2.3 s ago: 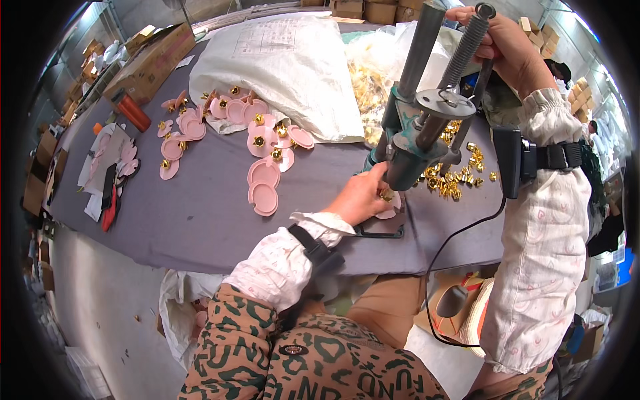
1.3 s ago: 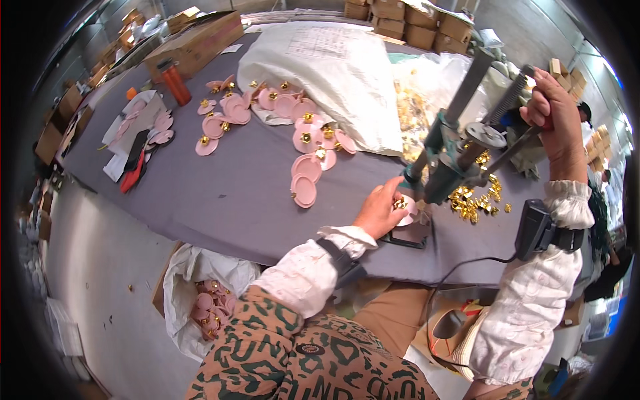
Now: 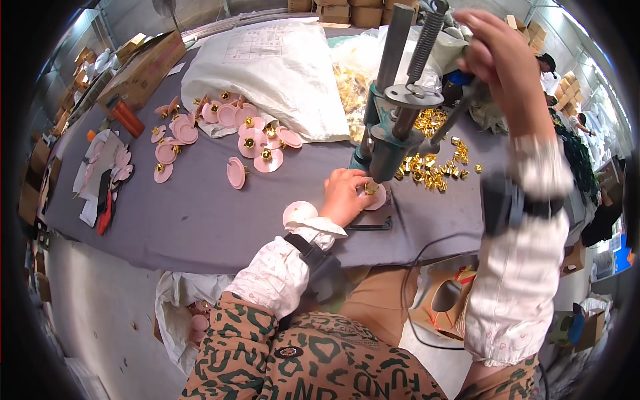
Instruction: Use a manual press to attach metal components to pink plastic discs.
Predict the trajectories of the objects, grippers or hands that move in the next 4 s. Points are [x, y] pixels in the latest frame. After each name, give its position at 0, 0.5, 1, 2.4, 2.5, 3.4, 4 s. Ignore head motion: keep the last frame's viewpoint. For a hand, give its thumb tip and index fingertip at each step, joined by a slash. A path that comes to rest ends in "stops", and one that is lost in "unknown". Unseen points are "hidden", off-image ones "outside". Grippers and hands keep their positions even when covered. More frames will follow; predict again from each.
metal press lever: [455, 115] [442, 176] [450, 105] [447, 106] [451, 105] [445, 183] [454, 103]
pink disc with gold knob: [373, 195] [367, 198] [327, 195] hidden hidden hidden hidden
pink disc with gold knob: [236, 172] [236, 172] [236, 172] [269, 182] [333, 190] [368, 199] [286, 222]
left hand: [373, 200]/[366, 186] [368, 199]/[360, 165] [329, 186]/[321, 166] [279, 186]/[274, 173] [336, 200]/[331, 183] [369, 205]/[365, 184] [265, 173]/[260, 152]
right hand: [472, 22]/[461, 23] [463, 215]/[458, 210] [449, 14]/[438, 17] [447, 18]/[448, 21] [446, 17]/[449, 21] [466, 231]/[461, 224] [451, 22]/[437, 22]

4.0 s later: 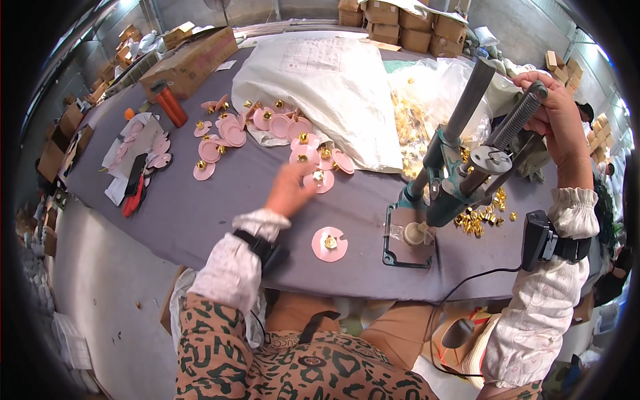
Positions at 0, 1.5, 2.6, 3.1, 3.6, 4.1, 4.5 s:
metal press lever: [515, 162] [511, 184] [517, 172] [515, 173] [511, 175] [514, 147] [486, 248]
pink disc with gold knob: [329, 243] hidden [331, 240] [220, 307] hidden hidden hidden
pink disc with gold knob: [319, 180] [319, 180] [319, 180] [319, 180] [335, 191] [425, 236] [427, 240]
pink disc with gold knob: [304, 157] [411, 231] hidden hidden hidden hidden hidden
left hand: [317, 190]/[315, 168] [400, 235]/[408, 183] [327, 231]/[319, 219] [215, 309]/[212, 296] [331, 188]/[329, 175] [417, 238]/[422, 207] [418, 238]/[422, 205]
right hand: [526, 83]/[514, 80] [542, 114]/[529, 113] [532, 92]/[520, 88] [532, 93]/[522, 92] [528, 96]/[518, 95] [506, 73]/[498, 75] [465, 305]/[459, 304]

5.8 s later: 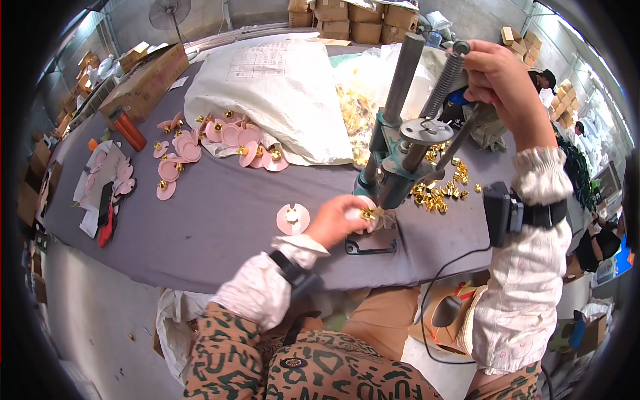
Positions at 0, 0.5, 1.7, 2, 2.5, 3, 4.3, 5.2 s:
metal press lever: [460, 138] [455, 173] [454, 140] [463, 139] [464, 141] [458, 137] [472, 155] [463, 135]
pink disc with gold knob: [292, 218] [292, 218] [277, 231] [187, 324] hidden hidden hidden hidden
pink disc with gold knob: [364, 213] [368, 220] [276, 222] [180, 326] hidden hidden hidden hidden
pink disc with gold knob: [248, 153] [248, 153] [248, 153] [248, 153] [246, 147] [334, 216] [382, 218] [241, 233]
pink disc with gold knob: [275, 159] [275, 159] [275, 159] [275, 159] [275, 159] [275, 159] [275, 159] [367, 219]
left hand: [368, 225]/[365, 211] [366, 225]/[362, 209] [285, 226]/[282, 217] [192, 311]/[188, 300] [249, 153]/[242, 146] [323, 220]/[318, 194] [374, 217]/[361, 185] [365, 224]/[363, 195]
right hand: [459, 54]/[448, 52] [485, 126]/[474, 117] [460, 60]/[454, 57] [469, 61]/[465, 60] [467, 62]/[466, 65] [457, 52]/[457, 56] [485, 82]/[475, 76] [456, 57]/[451, 56]

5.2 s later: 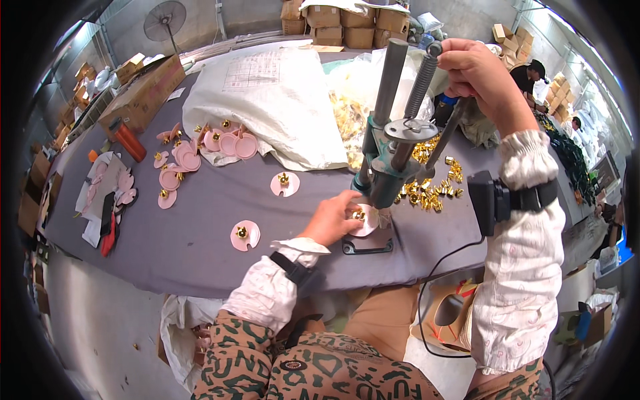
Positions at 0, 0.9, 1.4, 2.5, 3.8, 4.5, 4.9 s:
metal press lever: [447, 132] [441, 184] [448, 152] [437, 119] [448, 147] [441, 131] [439, 131]
pink disc with gold knob: [245, 235] [245, 235] [245, 235] [245, 235] [245, 235] [247, 239] [206, 283]
pink disc with gold knob: [362, 219] [364, 221] [370, 217] [256, 221] [256, 221] [262, 218] [217, 258]
pink disc with gold knob: [285, 184] [285, 184] [285, 184] [362, 216] [372, 228] hidden hidden
left hand: [360, 224]/[357, 196] [360, 224]/[358, 192] [371, 215]/[364, 187] [363, 219]/[361, 184] [380, 216]/[372, 192] [251, 232]/[259, 202] [215, 268]/[213, 253]
right hand: [437, 57]/[431, 57] [467, 183]/[462, 185] [456, 81]/[447, 78] [413, 49]/[407, 54] [443, 65]/[444, 74] [422, 51]/[422, 57] [428, 50]/[426, 54]

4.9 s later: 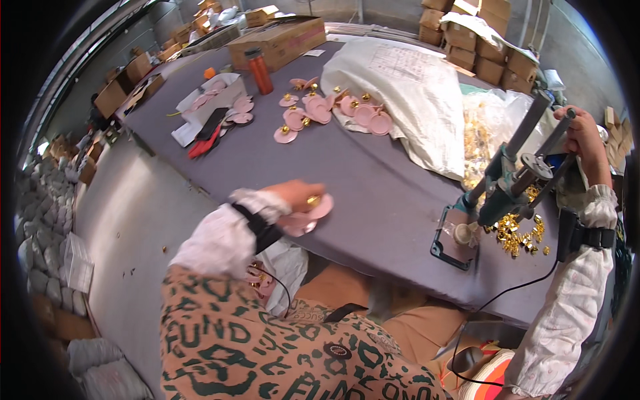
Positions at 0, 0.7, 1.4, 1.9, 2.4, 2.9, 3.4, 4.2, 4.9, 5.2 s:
metal press lever: [550, 185] [574, 199] [592, 213] [575, 218] [575, 216] [560, 190] [566, 195] [572, 182] [551, 181] [552, 179]
pink disc with gold knob: [285, 134] [302, 129] [316, 124] hidden hidden hidden hidden hidden hidden hidden
pink disc with gold knob: [288, 100] [288, 100] [288, 100] [288, 100] [288, 100] [289, 108] [350, 139] hidden hidden hidden
bunch of pink discs with gold knobs: [364, 113] [364, 113] [364, 113] [364, 113] [364, 113] [364, 113] [364, 113] [375, 127] [386, 152] [382, 165]
left hand: [313, 213]/[317, 200] [311, 109]/[304, 98] [327, 132]/[327, 125] [316, 98]/[309, 91] [328, 106]/[323, 108] [288, 98]/[290, 96] [344, 140]/[348, 135] [369, 133]/[375, 124] [393, 175]/[399, 166] [406, 209]/[416, 195]
right hand: [562, 112]/[560, 115] [580, 141]/[582, 148] [592, 154]/[594, 159] [597, 156]/[600, 168] [599, 157]/[601, 167] [586, 136]/[586, 145] [585, 139]/[587, 145] [574, 129]/[576, 138] [558, 107]/[557, 114] [557, 104]/[556, 112]

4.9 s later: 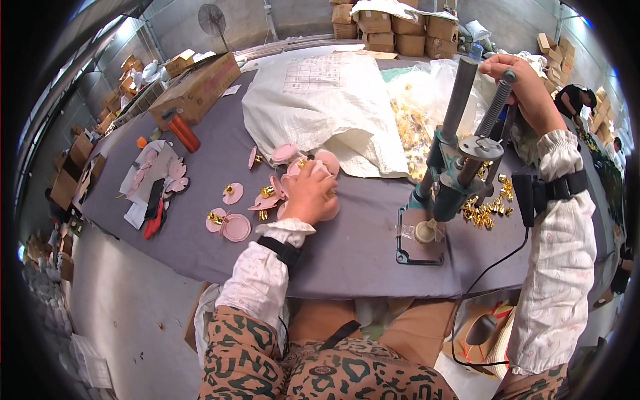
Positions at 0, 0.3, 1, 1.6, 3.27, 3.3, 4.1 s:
metal press lever: [499, 148] [500, 145] [504, 142] [499, 146] [508, 151] [509, 150] [494, 235]
bunch of pink discs with gold knobs: [315, 180] [313, 194] stops
pink disc with gold knob: hidden hidden [354, 164] [420, 233] hidden hidden [359, 243]
pink disc with gold knob: hidden hidden hidden hidden [404, 227] [412, 231] [429, 234]
left hand: [331, 198]/[334, 187] [356, 227]/[361, 211] [352, 169]/[358, 157] [417, 234]/[414, 202] [406, 232]/[405, 216] [411, 236]/[409, 220] [426, 237]/[427, 218]
right hand: [485, 64]/[486, 72] [483, 62]/[485, 70] [489, 64]/[482, 69] [487, 61]/[484, 72] [497, 77]/[497, 83] [495, 74]/[494, 80] [480, 294]/[474, 287]

